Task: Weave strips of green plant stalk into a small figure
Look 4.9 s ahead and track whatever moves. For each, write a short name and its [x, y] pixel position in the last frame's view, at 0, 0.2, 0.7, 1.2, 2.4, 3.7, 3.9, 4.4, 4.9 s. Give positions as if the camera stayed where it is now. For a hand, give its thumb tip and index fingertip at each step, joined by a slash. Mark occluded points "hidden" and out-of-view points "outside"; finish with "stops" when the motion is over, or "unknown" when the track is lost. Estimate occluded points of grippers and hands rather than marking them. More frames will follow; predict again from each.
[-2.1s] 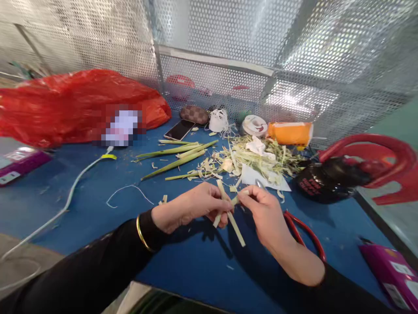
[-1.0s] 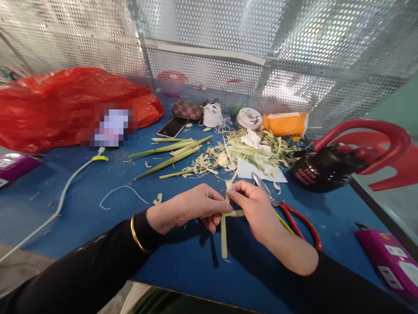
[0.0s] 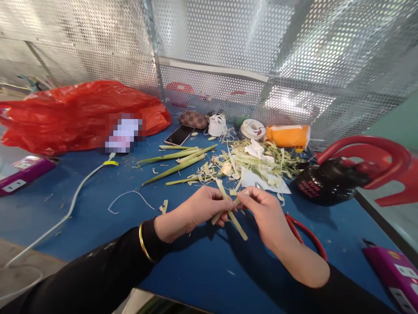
woven pale green stalk strips: [231, 206] [230, 208] [224, 191] [225, 192] [229, 191] [235, 207] [235, 207] [233, 201] [231, 200]
left hand: [241, 203]/[235, 214] [239, 210]/[234, 219] [234, 193]/[227, 202] [232, 191]/[226, 201] [228, 181]/[236, 198] [244, 206]/[241, 217] [244, 210]/[237, 222] [241, 200]/[236, 203] [234, 191]/[236, 208]
right hand: [237, 193]/[241, 205] [238, 193]/[242, 204] [227, 197]/[226, 208] [233, 199]/[234, 214] [242, 186]/[237, 191] [239, 191]/[245, 203] [239, 191]/[243, 202] [249, 194]/[246, 197] [236, 205]/[229, 200]

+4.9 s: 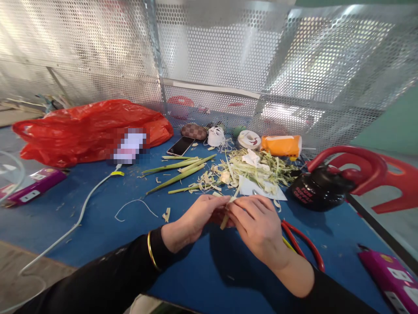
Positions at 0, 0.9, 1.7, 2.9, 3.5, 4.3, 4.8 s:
woven pale green stalk strips: [229, 206] [235, 216] [226, 203] [232, 203] [228, 196] [231, 201] [232, 203]
left hand: [232, 198]/[234, 213] [237, 219]/[237, 228] [232, 199]/[229, 208] [238, 208]/[237, 206] [227, 196]/[225, 198] [235, 205]/[233, 204] [232, 209]/[233, 207]
right hand: [234, 211]/[227, 207] [238, 206]/[238, 210] [236, 211]/[228, 208] [234, 201]/[238, 210] [239, 200]/[233, 198] [234, 200]/[235, 204] [233, 209]/[238, 213]

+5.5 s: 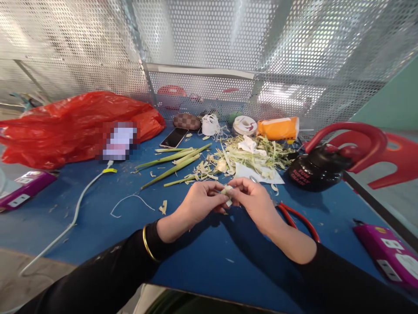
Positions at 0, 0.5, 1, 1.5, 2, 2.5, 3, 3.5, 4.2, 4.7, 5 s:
woven pale green stalk strips: [227, 193] [229, 196] [232, 200] [232, 209] [228, 195] [230, 194] [229, 194] [226, 184] [226, 185] [221, 187] [220, 184]
left hand: [232, 198]/[231, 197] [231, 203]/[231, 204] [239, 210]/[233, 212] [239, 208]/[239, 214] [231, 192]/[228, 202] [232, 194]/[228, 205] [231, 193]/[224, 206] [224, 180]/[224, 197] [225, 182]/[229, 197] [227, 185]/[226, 194] [225, 183]/[223, 180]
right hand: [227, 189]/[229, 189] [229, 184]/[235, 199] [229, 191]/[237, 199] [225, 195]/[232, 203] [230, 187]/[237, 195] [234, 186]/[240, 197] [235, 185]/[239, 193] [218, 194]/[218, 203] [221, 202]/[224, 208] [219, 205]/[228, 216] [218, 206]/[225, 218]

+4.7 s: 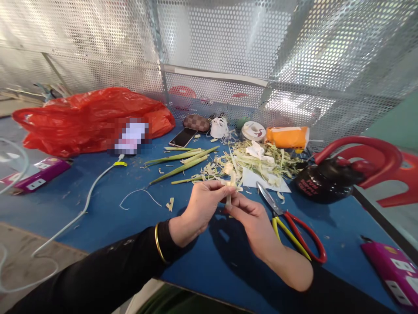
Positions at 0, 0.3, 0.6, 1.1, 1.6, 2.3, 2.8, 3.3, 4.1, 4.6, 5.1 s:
woven pale green stalk strips: [231, 188] [229, 186] [235, 188] [233, 190] [233, 193] [236, 200] [234, 198] [235, 201] [236, 206] stops
left hand: [236, 187]/[235, 197] [235, 185]/[232, 182] [242, 192]/[236, 187] [239, 192]/[233, 188] [243, 199]/[243, 195] [244, 202]/[236, 208] [237, 183]/[238, 203] [241, 197]/[234, 207] [242, 208]/[237, 214] [248, 197]/[239, 210] [247, 206]/[237, 216]
right hand: [227, 206]/[236, 218] [226, 207]/[233, 220] [231, 200]/[231, 210] [229, 203]/[233, 214] [240, 189]/[241, 199] [244, 190]/[244, 200] [238, 191]/[241, 201] [239, 192]/[242, 203] [237, 192]/[238, 200] [238, 192]/[243, 200] [238, 193]/[243, 202]

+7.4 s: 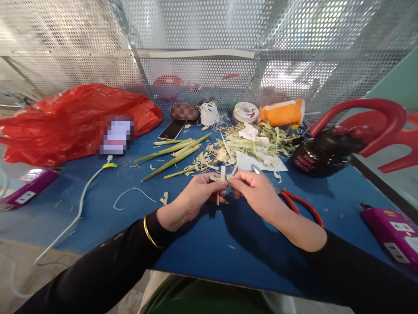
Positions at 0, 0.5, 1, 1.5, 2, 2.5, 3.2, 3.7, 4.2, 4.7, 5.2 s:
woven pale green stalk strips: [223, 181] [221, 175] [223, 174] [223, 174] [221, 177] [224, 179] [228, 187] [228, 190] [227, 198] [227, 204] [228, 206]
left hand: [234, 183]/[225, 189] [228, 176]/[226, 180] [229, 180]/[227, 184] [226, 178]/[225, 181] [231, 180]/[225, 184] [229, 179]/[220, 187] [234, 182]/[231, 195] [235, 195]/[228, 202] [237, 198]/[236, 203] [236, 202]/[232, 209] [238, 203]/[231, 212]
right hand: [230, 180]/[235, 193] [225, 178]/[223, 189] [223, 188]/[219, 198] [221, 191]/[219, 203] [229, 176]/[232, 189] [232, 181]/[236, 193] [229, 180]/[232, 186] [230, 181]/[234, 188] [225, 186]/[225, 190] [227, 185]/[230, 191] [226, 184]/[229, 191]

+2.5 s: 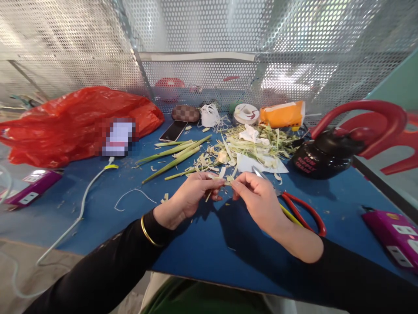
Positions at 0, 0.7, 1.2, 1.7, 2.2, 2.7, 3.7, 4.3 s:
woven pale green stalk strips: [224, 181] [228, 189] [229, 192] [228, 200] [227, 206] [228, 208] [227, 196] [221, 178]
left hand: [230, 180]/[221, 188] [234, 184]/[232, 197] [235, 197]/[228, 204] [238, 200]/[236, 205] [236, 204]/[233, 211] [239, 205]/[231, 214] [238, 193]/[232, 205] [224, 174]/[226, 179]
right hand: [232, 182]/[237, 195] [229, 181]/[232, 187] [231, 182]/[234, 190] [226, 188]/[226, 191] [227, 187]/[230, 193] [227, 186]/[230, 193] [230, 181]/[234, 190] [227, 178]/[226, 184]

